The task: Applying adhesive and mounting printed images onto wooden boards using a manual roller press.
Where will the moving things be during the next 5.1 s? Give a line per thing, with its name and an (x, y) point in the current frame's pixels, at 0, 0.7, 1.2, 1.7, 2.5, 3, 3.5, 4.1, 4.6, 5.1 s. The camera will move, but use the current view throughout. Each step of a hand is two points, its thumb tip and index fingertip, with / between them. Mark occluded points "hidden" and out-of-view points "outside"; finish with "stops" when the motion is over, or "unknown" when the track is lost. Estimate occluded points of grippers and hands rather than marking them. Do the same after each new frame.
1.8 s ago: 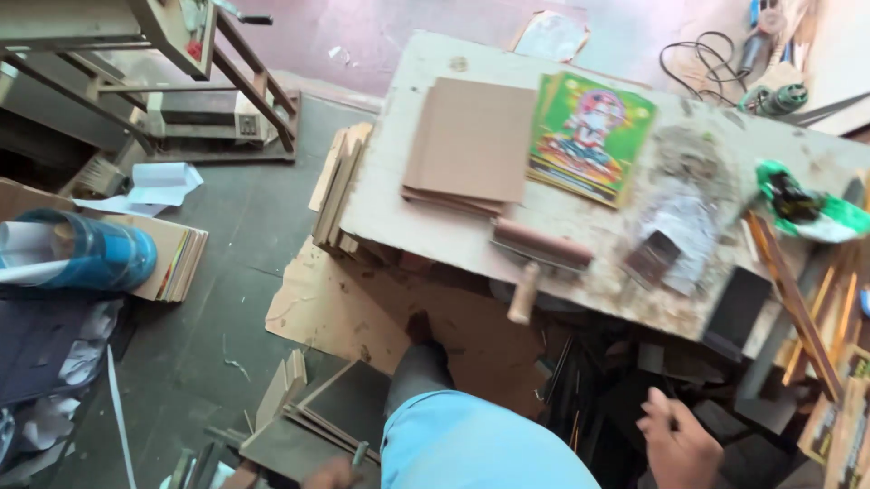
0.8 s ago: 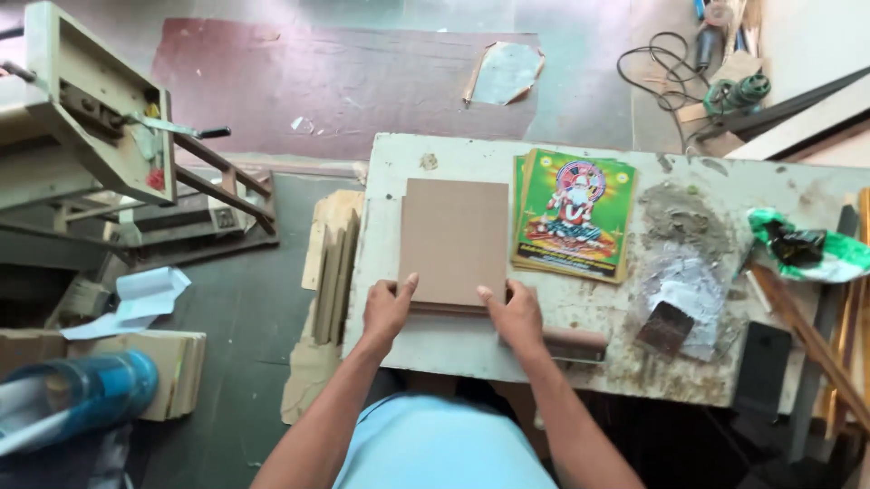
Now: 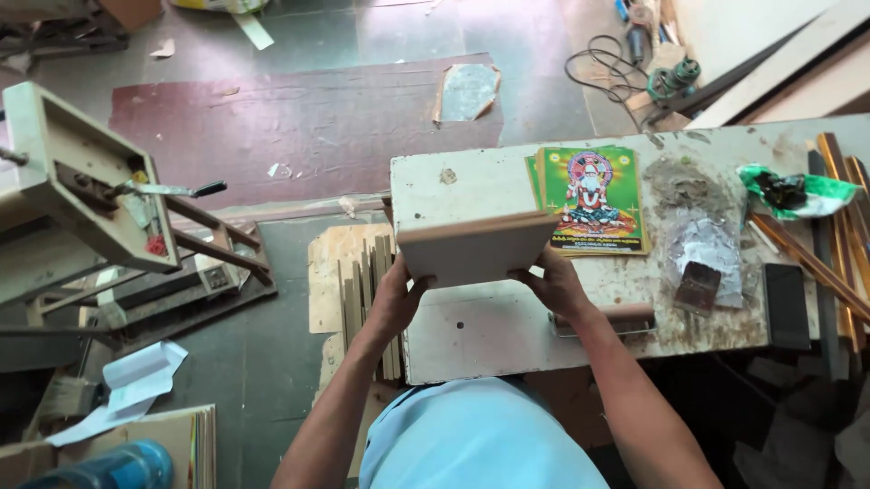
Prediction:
stack of brown boards: (476, 249) (494, 257) (478, 254) (489, 239) stops
single brown board: (476, 254) (495, 267) (477, 255) (481, 249) stops
flat metal glue scraper: (697, 288) (697, 288) (697, 288) (710, 286) (693, 292) (716, 284) (716, 282) (710, 272) (484, 287) (553, 268)
left hand: (431, 280)/(424, 258) (440, 288)/(428, 256) (439, 289)/(432, 288) (478, 286)/(473, 279) (683, 307)/(660, 303) (674, 303)/(672, 286) (671, 305)/(673, 274) (537, 292)/(542, 267) (459, 319)/(437, 278) (463, 321)/(445, 279)
right hand: (513, 275)/(516, 253) (510, 283)/(519, 259) (510, 286)/(526, 290) (707, 318)/(705, 287) (694, 327)/(702, 287) (725, 297)/(723, 289) (724, 297)/(714, 280) (722, 274)/(713, 264) (496, 304)/(480, 285) (566, 271)/(559, 270)

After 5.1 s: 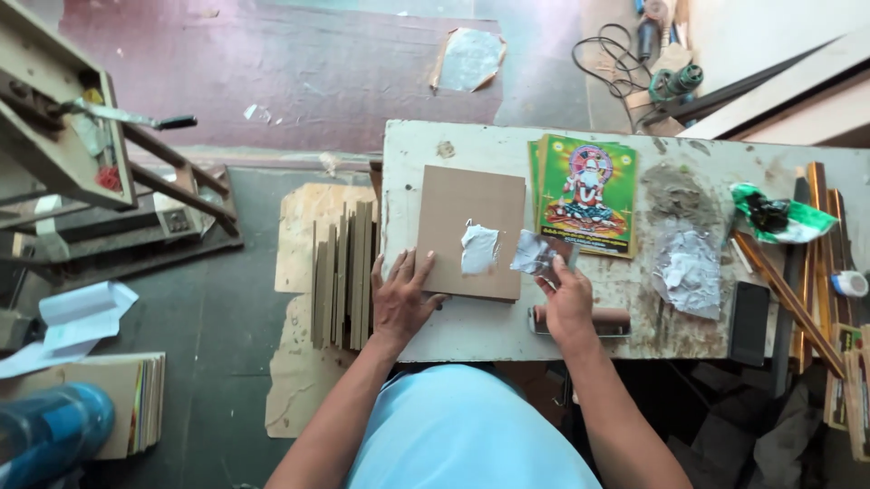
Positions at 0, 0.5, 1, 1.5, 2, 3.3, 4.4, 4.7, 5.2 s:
single brown board: (470, 232) (470, 232) (439, 233) (422, 233) (424, 237) (426, 241) (419, 233) (413, 235) (419, 231)
flat metal glue scraper: (544, 255) (529, 264) (506, 256) (429, 233) (414, 204) (388, 284) (408, 271) (440, 229) (417, 282)
left hand: (446, 300)/(433, 253) (460, 292)/(430, 257) (360, 275)/(401, 260) (371, 269)/(415, 254) (352, 279)/(416, 256) (366, 280)/(425, 261) (373, 274)/(423, 258) stops
right hand: (557, 259)/(549, 257) (542, 263)/(535, 256) (522, 253)/(514, 254) (441, 233)/(447, 224) (427, 221)/(421, 208) (431, 270)/(424, 272) (445, 269)/(434, 269) (462, 246)/(450, 239) (453, 284)/(434, 274)

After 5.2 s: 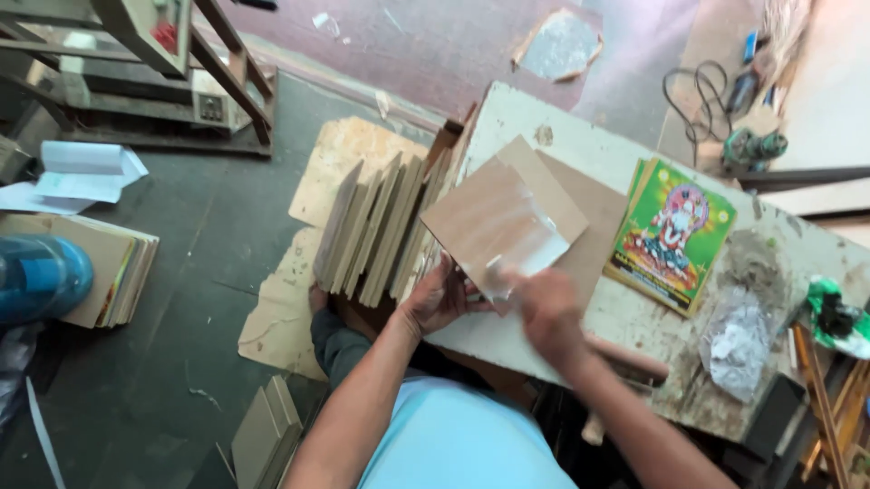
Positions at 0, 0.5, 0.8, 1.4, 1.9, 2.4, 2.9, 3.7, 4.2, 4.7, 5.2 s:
single brown board: (504, 224) (504, 222) (506, 228) (504, 230) (510, 219) (503, 239) (530, 267) (521, 254) stops
flat metal glue scraper: (502, 281) (514, 305) (547, 231) (535, 243) (505, 295) (584, 224) (529, 321) (449, 278) (478, 237) (426, 287) (522, 256)
left hand: (441, 251)/(489, 254) (446, 256)/(488, 253) (442, 255)/(481, 264) (440, 252)/(483, 257) (443, 250)/(483, 248) (440, 260)/(478, 260) (471, 261)/(514, 272) (441, 265)/(482, 273) (436, 266)/(483, 272) stops
right hand: (524, 293)/(510, 275) (542, 312)/(522, 293) (556, 249)/(551, 237) (534, 275)/(521, 254) (543, 312)/(519, 289) (600, 227)/(599, 220) (547, 324)/(533, 307) (473, 284)/(456, 261) (472, 273)/(469, 241) (463, 291)/(441, 268) (526, 252)/(519, 233)

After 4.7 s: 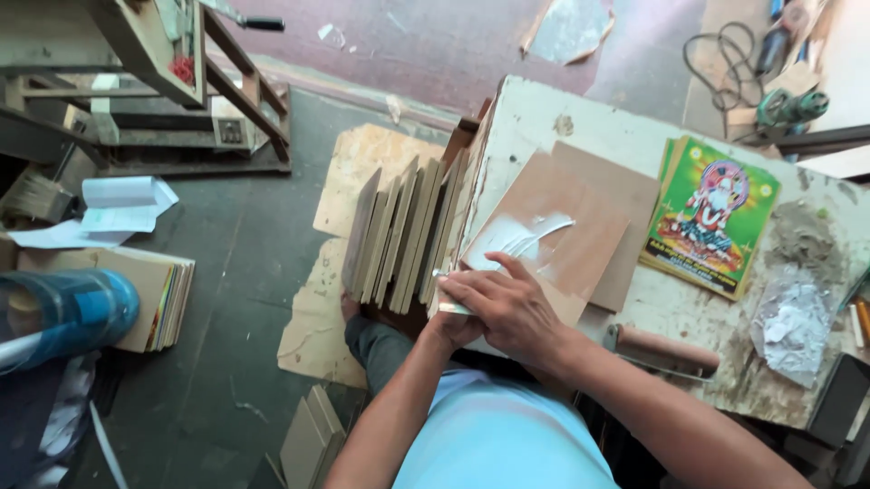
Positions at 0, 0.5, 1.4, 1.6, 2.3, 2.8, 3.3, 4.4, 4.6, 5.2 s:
single brown board: (544, 242) (543, 246) (536, 232) (529, 234) (532, 224) (532, 234) (530, 234) (537, 249) (532, 237) (527, 235)
flat metal glue scraper: (450, 293) (544, 251) (569, 246) (516, 326) (569, 267) (551, 276) hidden (588, 205) (481, 271) (465, 252)
right hand: (488, 293)/(463, 273) (548, 248)/(539, 229) (555, 277)/(558, 258) (549, 315)/(533, 291) (583, 294)/(563, 269) (564, 310)/(561, 280) (601, 320)/(602, 293) (590, 208)/(590, 206) (520, 270)/(510, 263) (511, 262)/(502, 252)

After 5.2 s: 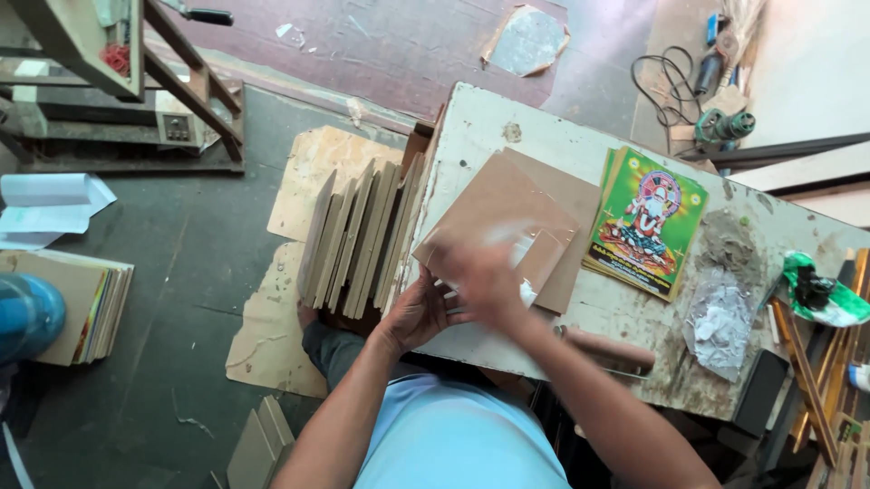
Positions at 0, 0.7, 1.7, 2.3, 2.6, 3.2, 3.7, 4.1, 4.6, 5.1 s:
single brown board: (495, 239) (497, 240) (500, 242) (506, 240) (505, 245) (502, 247) (504, 252) (509, 235) (517, 245) (545, 273)
flat metal glue scraper: (435, 254) (436, 252) (476, 276) (474, 315) (528, 282) (565, 221) (585, 240) (513, 325) (685, 372) (702, 374)
left hand: (420, 264)/(464, 262) (423, 264)/(467, 266) (428, 267)/(471, 269) (435, 267)/(471, 265) (434, 273)/(466, 267) (434, 277)/(466, 269) (434, 281)/(469, 276) (437, 271)/(468, 265) (449, 281)/(461, 282) (478, 310)/(466, 322)
right hand: (479, 265)/(470, 255) (460, 253)/(457, 251) (506, 292)/(494, 272) (503, 327)/(484, 304) (550, 309)/(532, 276) (563, 227)/(562, 224) (590, 250)/(586, 235) (538, 341)/(519, 318) (697, 394)/(700, 378) (702, 422)/(730, 431)

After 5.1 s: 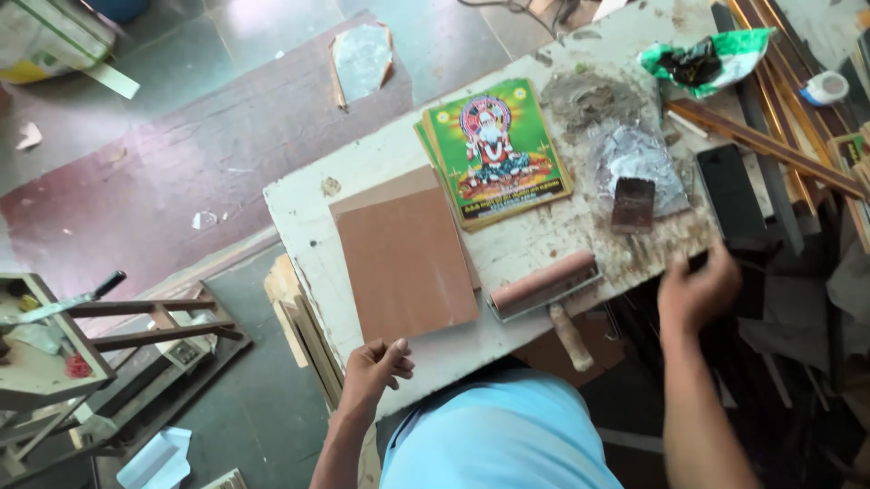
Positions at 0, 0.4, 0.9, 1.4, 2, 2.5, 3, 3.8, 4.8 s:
green printed deity picture: (496, 151) (496, 151) (496, 151) (508, 160) (505, 151) (533, 136) (467, 128) (397, 288) (391, 265)
left hand: (401, 341)/(406, 354) (449, 187)/(435, 171) (461, 143)/(446, 125) (457, 118)/(451, 117) (452, 113)/(451, 118) (469, 93)/(466, 97) (362, 113)/(355, 111) (271, 258)/(256, 243) (359, 319)/(359, 320)
right hand: (675, 255)/(705, 243) (631, 284)/(633, 283) (660, 301)/(650, 320) (660, 305)/(653, 326) (645, 287)/(645, 316) (649, 282)/(644, 304) (667, 282)/(675, 286) (495, 313)/(490, 301) (461, 286)/(467, 282)

